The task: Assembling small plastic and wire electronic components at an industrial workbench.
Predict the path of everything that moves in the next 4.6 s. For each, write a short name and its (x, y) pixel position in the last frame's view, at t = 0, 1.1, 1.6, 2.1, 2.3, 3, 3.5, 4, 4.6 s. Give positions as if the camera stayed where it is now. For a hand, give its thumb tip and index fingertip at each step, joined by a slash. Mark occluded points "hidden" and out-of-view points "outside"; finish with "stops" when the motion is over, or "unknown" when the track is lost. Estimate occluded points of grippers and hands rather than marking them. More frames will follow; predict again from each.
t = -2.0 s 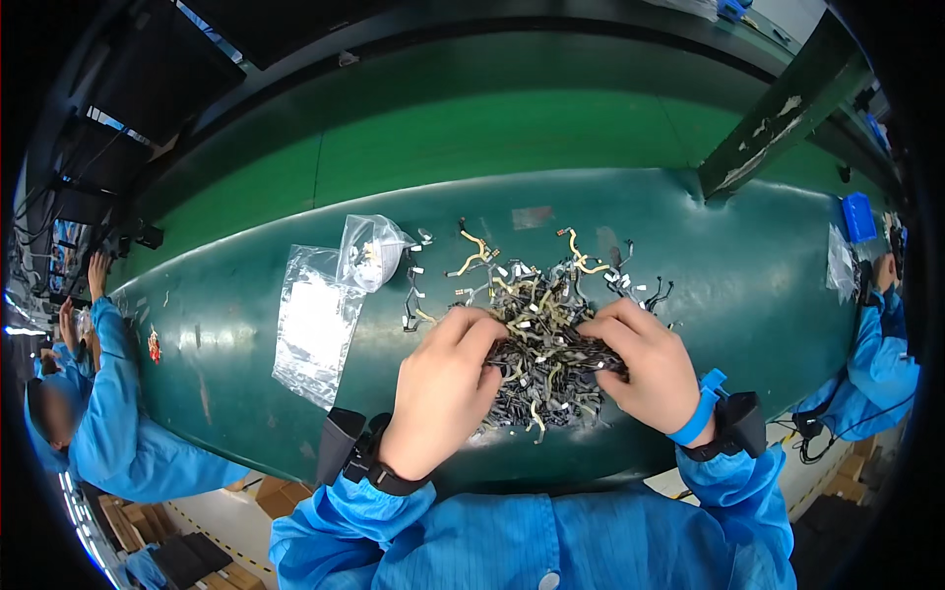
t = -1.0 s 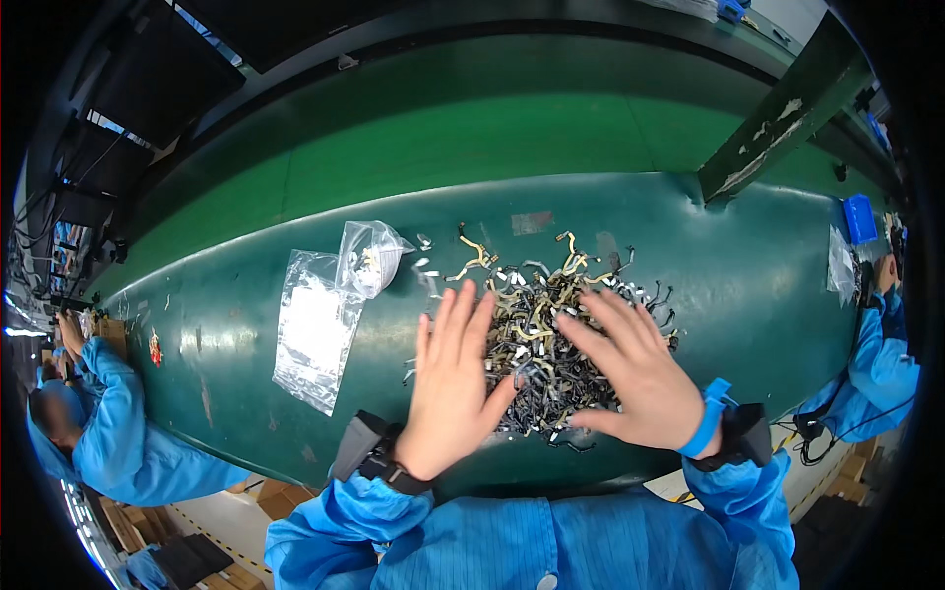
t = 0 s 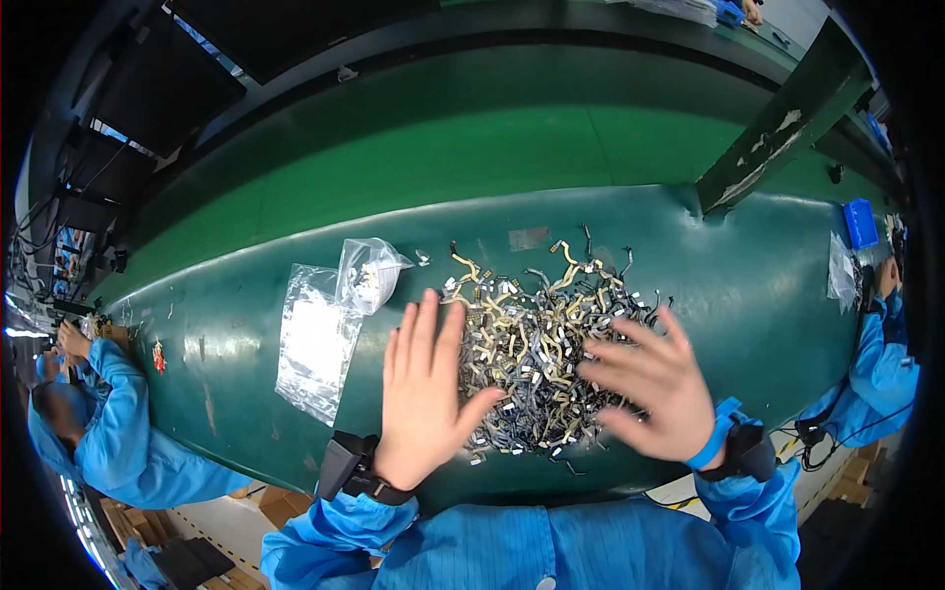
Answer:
left hand: (500, 391)/(466, 308) (494, 269)/(493, 252) (511, 282)/(506, 280) (509, 285)/(504, 282) (510, 284)/(505, 281) (511, 284)/(506, 281) (508, 286)/(503, 283) (487, 296)/(491, 290) (483, 300)/(486, 297)
right hand: (603, 408)/(590, 358) (655, 214)/(637, 208) (656, 222)/(651, 232) (652, 227)/(647, 237) (652, 228)/(647, 237) (651, 232)/(646, 240) (648, 233)/(643, 240) (622, 245)/(615, 241) (626, 249)/(618, 245)

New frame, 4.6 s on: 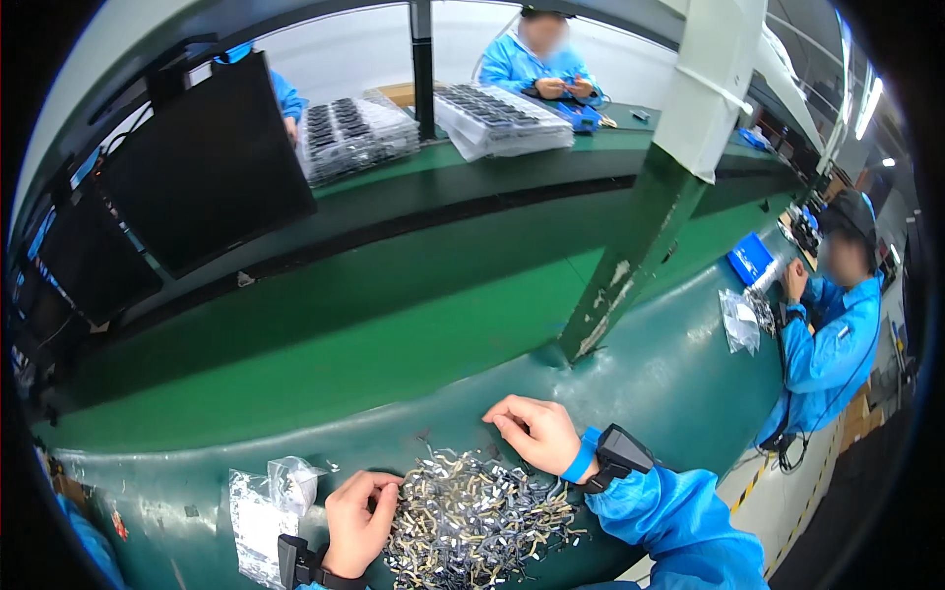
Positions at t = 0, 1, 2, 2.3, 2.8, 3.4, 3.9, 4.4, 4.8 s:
black plastic housing: hidden (641, 248) (496, 424) (464, 425) stops
thin black and tan flex cable: hidden hidden hidden hidden (512, 548) (475, 535) (475, 520) stops
left hand: (391, 487)/(393, 484) (373, 480)/(377, 475) (454, 537)/(448, 519) (456, 540)/(448, 526) (450, 539)/(450, 527) (453, 546)/(456, 515) (450, 550)/(448, 512) (450, 545)/(455, 527) (455, 546)/(447, 514)
right hand: (500, 419)/(493, 417) (640, 268)/(678, 242) (495, 450)/(515, 390) (497, 475)/(505, 435) (505, 541)/(512, 531) (489, 549)/(499, 537) (477, 516)/(486, 505) (476, 505)/(482, 499) (474, 512)/(477, 502)

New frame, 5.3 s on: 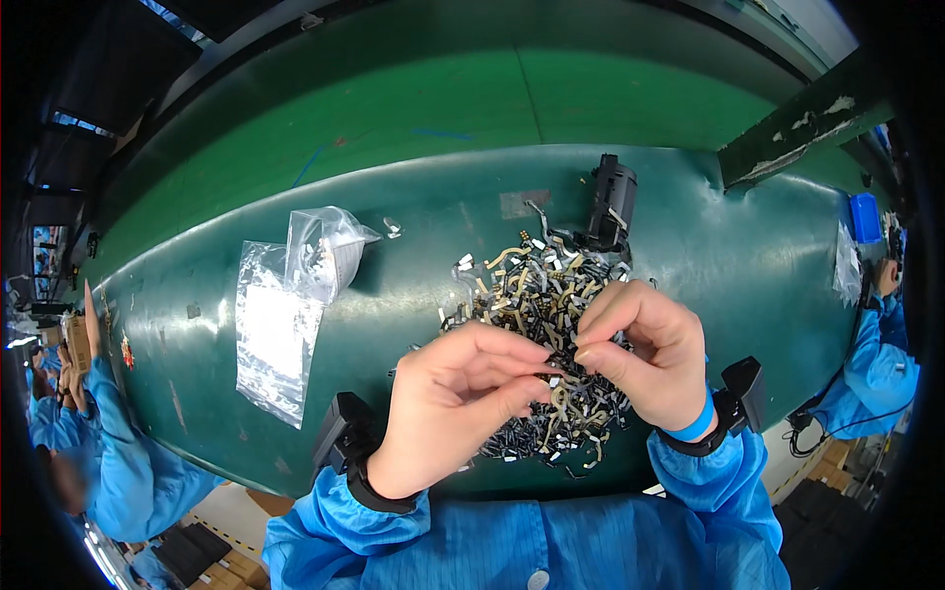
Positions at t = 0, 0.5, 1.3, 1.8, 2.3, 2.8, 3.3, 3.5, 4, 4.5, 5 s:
thin black and tan flex cable: (570, 358) (558, 358) (554, 370) (553, 367) (576, 345) (567, 344) (578, 342) (573, 348) (609, 338) (630, 310) (581, 355)
left hand: (537, 391)/(538, 354) (530, 378)/(530, 356) (530, 376)/(544, 356) (519, 382)/(532, 372) (520, 380)/(521, 367) (518, 373)/(509, 363) (524, 373)/(533, 355) (526, 380)/(531, 359) (369, 316)/(366, 304) (290, 277)/(284, 269) (523, 419)/(548, 387)
right hand: (580, 351)/(590, 340) (573, 355)/(580, 334) (560, 372)/(570, 360) (566, 371)/(566, 358) (589, 343)/(595, 330) (562, 378)/(568, 356) (561, 377)/(579, 368) (561, 374)/(578, 366) (579, 366)/(588, 359) (595, 349)/(616, 342) (581, 393)/(586, 392)

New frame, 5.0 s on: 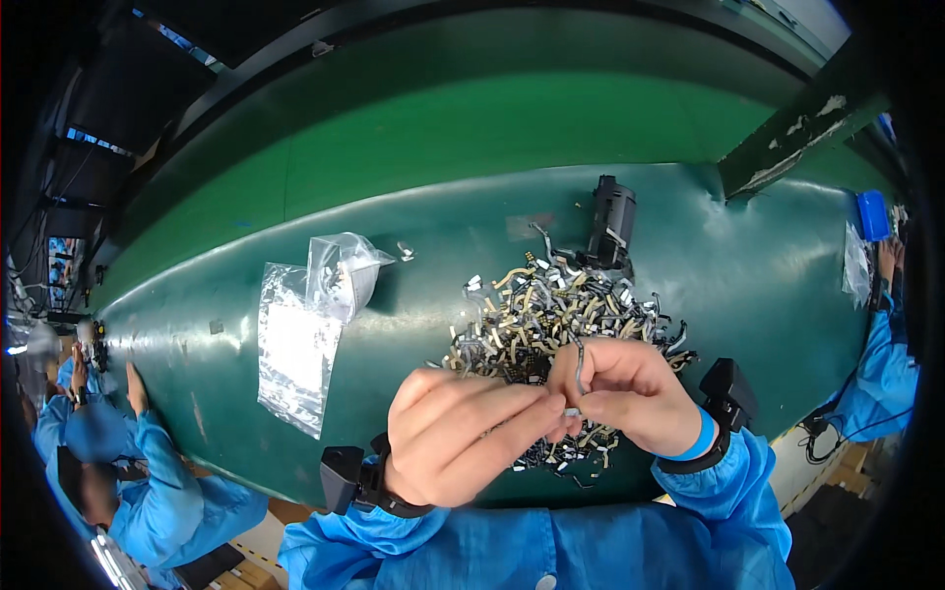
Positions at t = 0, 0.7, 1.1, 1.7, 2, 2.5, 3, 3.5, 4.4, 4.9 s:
black plastic housing: (611, 223) (611, 223) (615, 281) (516, 360) (552, 349) (573, 350) (576, 343) (554, 349) (539, 354) (529, 357)
thin black and tan flex cable: (579, 369) (495, 412) (412, 296) (441, 300) (411, 306) (546, 334) (566, 329) (537, 328) (515, 329) (535, 314)
left hand: (526, 429)/(546, 399) (505, 419)/(500, 408) (460, 387)/(381, 334) (472, 354)/(391, 320) (427, 443)/(384, 338) (441, 462)/(533, 374) (462, 466)/(548, 376) (419, 453)/(513, 365) (393, 441)/(486, 366) (435, 430)/(509, 351)
right hand: (578, 404)/(584, 403) (628, 276)/(654, 193) (636, 274)/(609, 247) (521, 424)/(567, 313) (540, 400)/(595, 300) (541, 403)/(637, 305) (541, 404)/(637, 303) (537, 407)/(601, 311) (538, 401)/(552, 324) (532, 415)/(556, 317)

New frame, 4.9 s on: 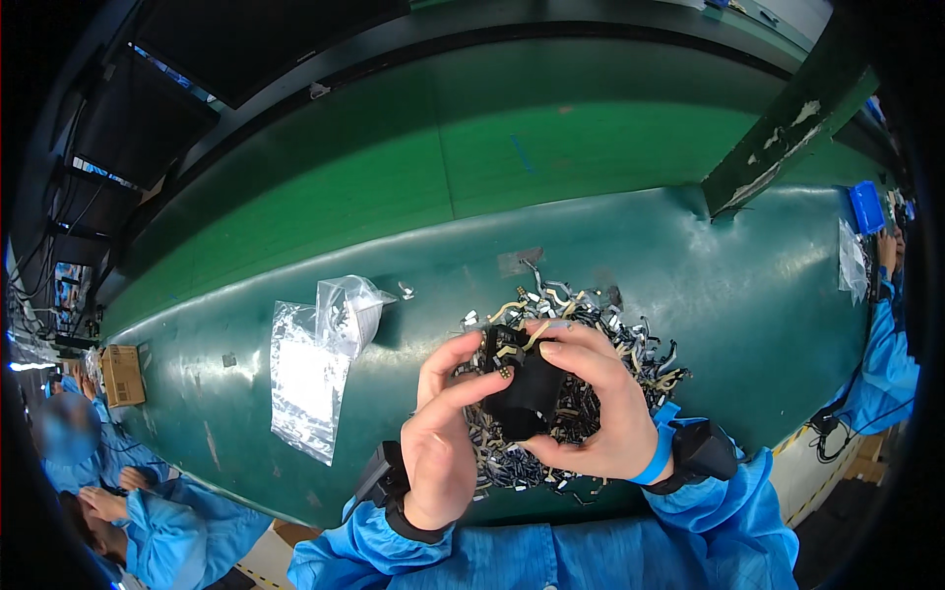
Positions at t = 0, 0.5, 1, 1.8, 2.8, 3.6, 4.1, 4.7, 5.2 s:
black plastic housing: (523, 383) (532, 382) (534, 393) (532, 392) (539, 401) (525, 416) stops
thin black and tan flex cable: (526, 344) (541, 349) (540, 383) (548, 390) (528, 411) (517, 424) stops
left hand: (436, 451)/(505, 378) (474, 459)/(513, 384) (540, 446)/(504, 399) (540, 437)/(513, 400) (531, 440)/(517, 407) (509, 433)/(499, 422) (502, 436)/(494, 424) (502, 435)/(491, 419) (500, 429)/(489, 417)
right hand: (530, 436)/(543, 347) (530, 428)/(532, 359) (526, 440)/(514, 396) (578, 386)/(579, 372) (551, 431)/(554, 388) (546, 444)/(537, 415) (543, 447)/(537, 421) (543, 448)/(537, 429) (545, 446)/(544, 418)

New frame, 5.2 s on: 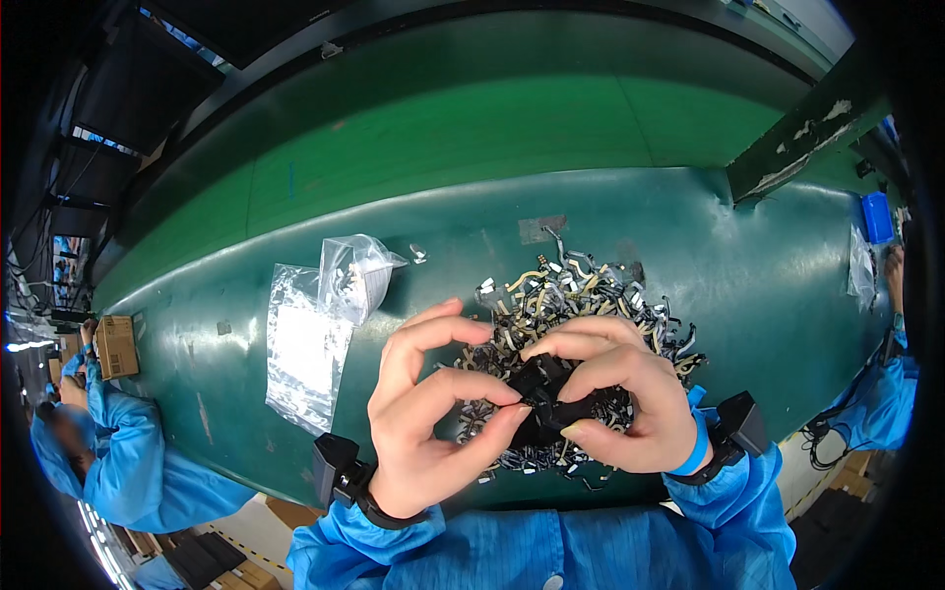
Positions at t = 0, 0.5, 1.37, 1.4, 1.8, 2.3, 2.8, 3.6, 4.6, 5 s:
black plastic housing: (546, 397) (549, 400) (544, 404) (541, 406) (540, 403) (557, 420) (539, 453) (195, 316) stops
thin black and tan flex cable: hidden hidden hidden hidden hidden hidden hidden (576, 305) (584, 368) (563, 400)
left hand: (514, 410)/(504, 396) (511, 410)/(510, 398) (511, 417)/(505, 402) (509, 418)/(504, 404) (506, 418)/(505, 409) (520, 431)/(526, 408) (473, 449)/(483, 441) (175, 321)/(176, 322) (560, 397)/(558, 367) (552, 415)/(549, 384)
right hand: (562, 430)/(564, 399) (559, 433)/(575, 383) (557, 435)/(557, 407) (556, 436)/(554, 408) (555, 435)/(550, 404) (558, 449)/(554, 390) (531, 469)/(521, 411) (595, 310)/(603, 304) (600, 359)/(603, 350) (579, 406)/(576, 395)

